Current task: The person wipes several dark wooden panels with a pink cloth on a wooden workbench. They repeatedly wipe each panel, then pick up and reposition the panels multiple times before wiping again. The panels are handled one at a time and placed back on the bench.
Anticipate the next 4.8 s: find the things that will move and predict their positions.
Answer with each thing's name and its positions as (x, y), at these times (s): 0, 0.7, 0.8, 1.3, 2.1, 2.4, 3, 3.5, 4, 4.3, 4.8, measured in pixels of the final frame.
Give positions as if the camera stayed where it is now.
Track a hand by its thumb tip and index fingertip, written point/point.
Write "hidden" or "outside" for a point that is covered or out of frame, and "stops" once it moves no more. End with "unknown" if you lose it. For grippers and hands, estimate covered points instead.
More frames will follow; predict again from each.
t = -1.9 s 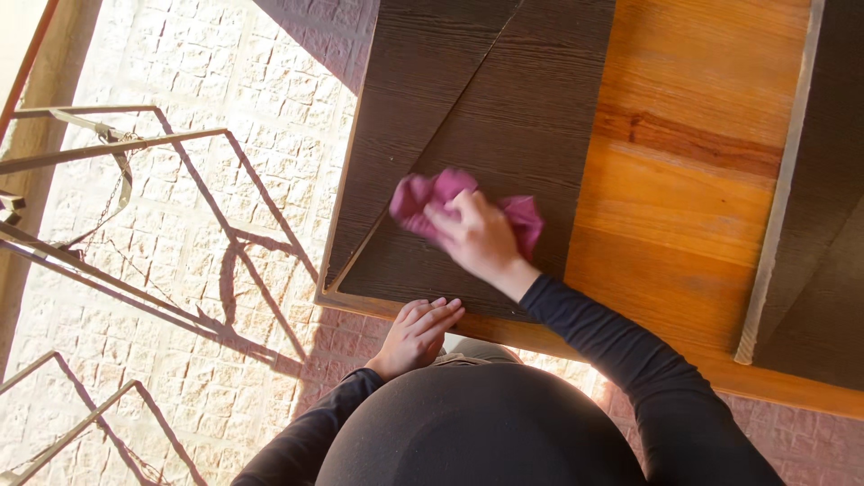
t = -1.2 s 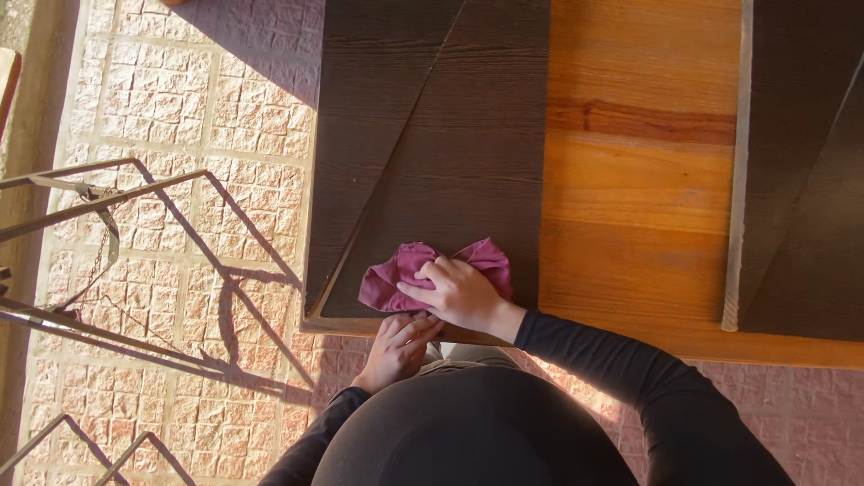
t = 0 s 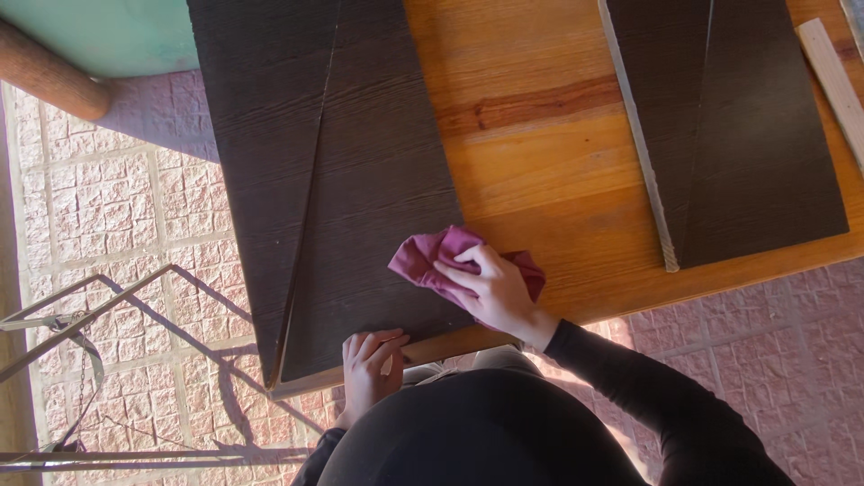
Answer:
pink cloth: (462, 265) (641, 201) (639, 202) (639, 200) (819, 102) (794, 101) (824, 96) (843, 102) stops
left hand: (392, 346)/(407, 339) (625, 218)/(599, 188) (633, 216)/(603, 189) (624, 218)/(602, 188) (813, 160)/(821, 119) (818, 157)/(808, 120) (839, 167)/(810, 126) (617, 165)/(606, 127) (397, 209)/(365, 186) (378, 206)/(338, 184) (374, 203)/(337, 169)
right hand: (445, 284)/(437, 263) (670, 184)/(672, 154) (668, 186)/(671, 153) (667, 185)/(669, 156) outside (850, 76)/outside (849, 67)/outside (605, 131)/(619, 91) (450, 207)/(453, 167) (434, 214)/(435, 170) (375, 243)/(365, 187)

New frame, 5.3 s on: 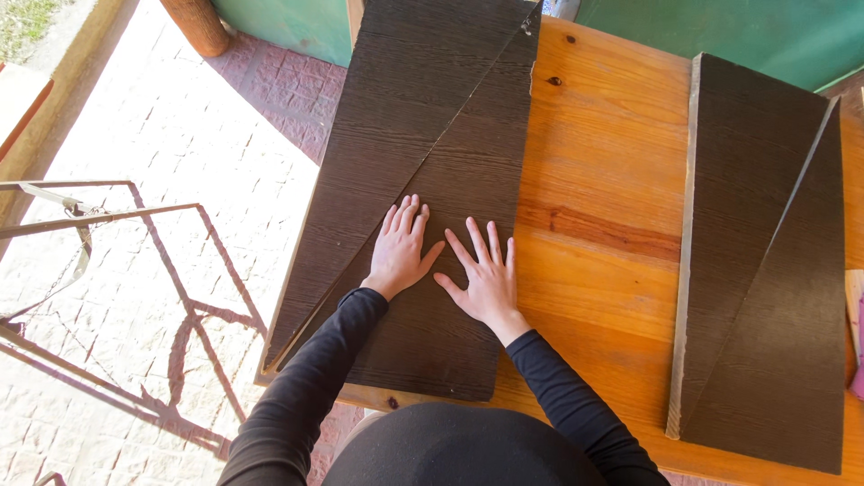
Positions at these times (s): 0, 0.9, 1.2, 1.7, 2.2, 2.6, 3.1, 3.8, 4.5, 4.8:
pink cloth: (859, 351) (859, 351) (859, 351) (859, 351) (859, 351) (859, 351) (859, 351) (859, 351) (853, 342) (828, 340)
dark triangular wooden panel with chipped tip: (440, 257) (471, 260) (504, 263) (595, 279) (612, 274) stops
left hand: (444, 245)/(428, 208) (463, 242)/(427, 198) (492, 240)/(463, 200) (590, 255)/(561, 218) (596, 255)/(572, 215) (603, 257)/(578, 217) (713, 335)/(714, 295) (713, 338)/(712, 305) outside outside
right hand: (435, 277)/(446, 231) (511, 253)/(545, 241) (547, 260)/(579, 243) (653, 274)/(676, 254) (656, 291)/(691, 263) (653, 295)/(683, 268) (698, 328)/(718, 296) (714, 332)/(726, 301) outside outside

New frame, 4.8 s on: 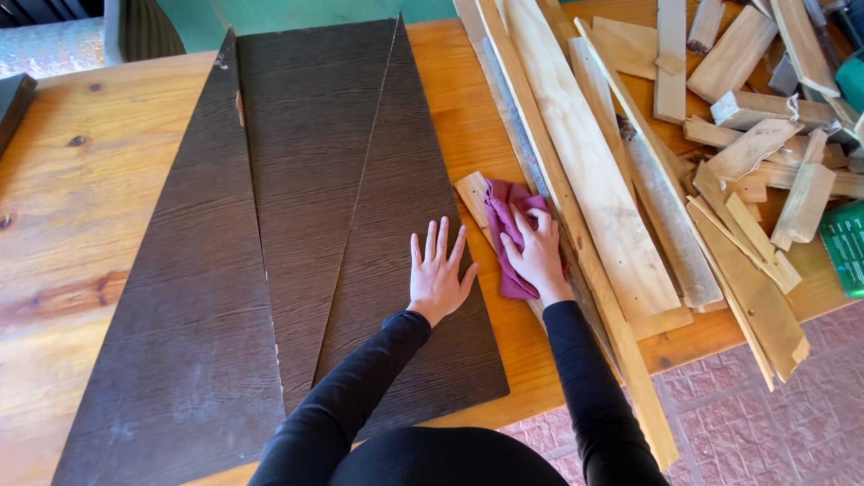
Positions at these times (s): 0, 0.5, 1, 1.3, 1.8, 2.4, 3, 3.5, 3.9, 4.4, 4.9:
pink cloth: (521, 238) (525, 235) (454, 230) (333, 285) (340, 286) (118, 286) outside (51, 106) outside (8, 108) outside
left hand: (479, 265)/(466, 226) (478, 262)/(466, 226) (307, 281)/(284, 246) (225, 311)/(201, 279) (216, 327)/(194, 290) outside outside outside outside stops
right hand: (502, 236)/(510, 206) (508, 230)/(508, 206) (440, 232)/(442, 209) (299, 288)/(287, 260) (295, 292)/(283, 271) (34, 310)/(8, 283) outside outside outside outside outside

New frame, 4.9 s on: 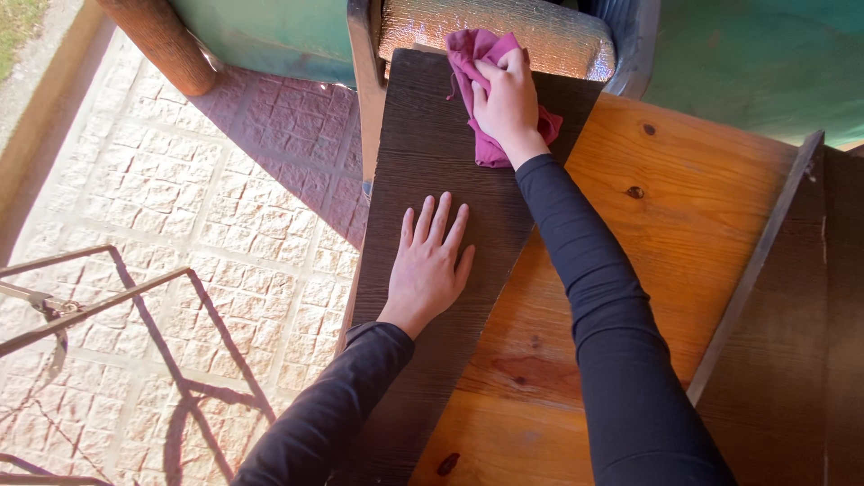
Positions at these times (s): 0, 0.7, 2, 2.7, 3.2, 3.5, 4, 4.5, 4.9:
pink cloth: (497, 97) (429, 121) (441, 224) (423, 285) (421, 278) (417, 285) (403, 346) (390, 423) (405, 426)
left hand: (472, 247)/(466, 205) (475, 249)/(469, 206) (471, 350)/(480, 300) (443, 471)/(442, 406) (438, 472)/(441, 408) (439, 475)/(442, 410) (418, 453)/(438, 422) outside outside
right hand: (476, 81)/(477, 58) (405, 123)/(395, 107) (432, 242)/(406, 227) (411, 301)/(381, 290) (408, 293)/(389, 279) (404, 296)/(382, 283) (393, 357)/(371, 344) (381, 433)/(348, 419) (392, 437)/(368, 421)

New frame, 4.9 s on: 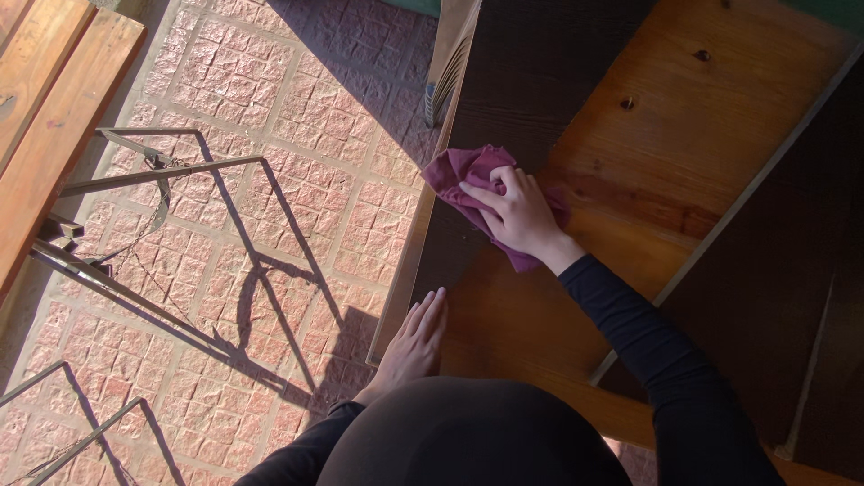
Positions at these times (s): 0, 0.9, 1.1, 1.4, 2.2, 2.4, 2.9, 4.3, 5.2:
pink cloth: (491, 198) (466, 274) (473, 267) (442, 315) (581, 328) (720, 338) (819, 383) outside outside
left hand: (431, 342)/(449, 304) (411, 358)/(423, 335) (409, 363)/(417, 340) (404, 362)/(402, 327) (448, 317)/(448, 293) (538, 319)/(531, 294) (808, 397)/(823, 362) outside outside
right hand: (480, 208)/(464, 191) (461, 289)/(439, 270) (467, 278)/(447, 257) (439, 335)/(417, 312) (596, 327)/(585, 296) (745, 338)/(759, 310) (840, 387)/outside outside outside

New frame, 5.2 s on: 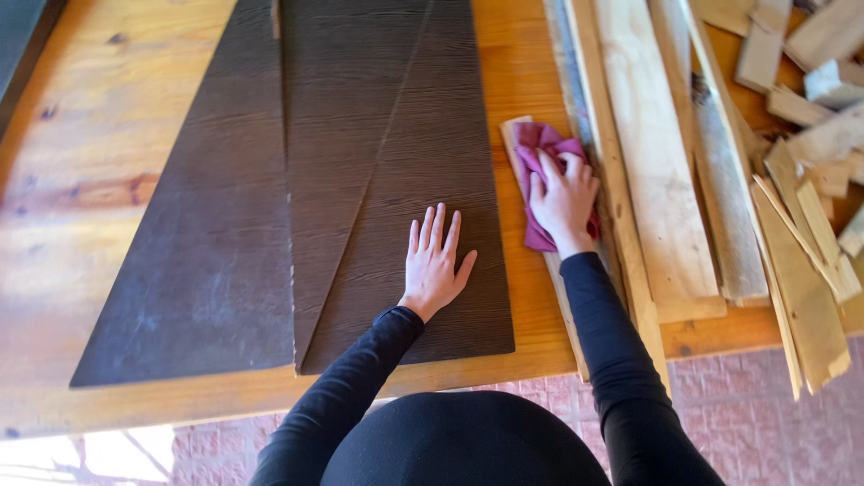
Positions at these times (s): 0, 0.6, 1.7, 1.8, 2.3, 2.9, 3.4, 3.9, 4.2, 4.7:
dark triangular wooden panel: (19, 34) (19, 34) (19, 34) (19, 34) (29, 140) (70, 129) (179, 109) (224, 93) (215, 90) (192, 106)
left hand: (476, 252)/(458, 213) (255, 278)/(231, 244) outside outside outside outside (72, 131)/(45, 106) (121, 124)/(92, 99) (120, 128)/(93, 101) (94, 141)/(62, 115)
right hand: (536, 176)/(538, 149) (292, 263)/(286, 229) (14, 244)/outside outside outside/(8, 167) outside/(40, 143) (105, 151)/(153, 128) (169, 148)/(210, 127) (172, 155)/(202, 133) (138, 188)/(163, 151)

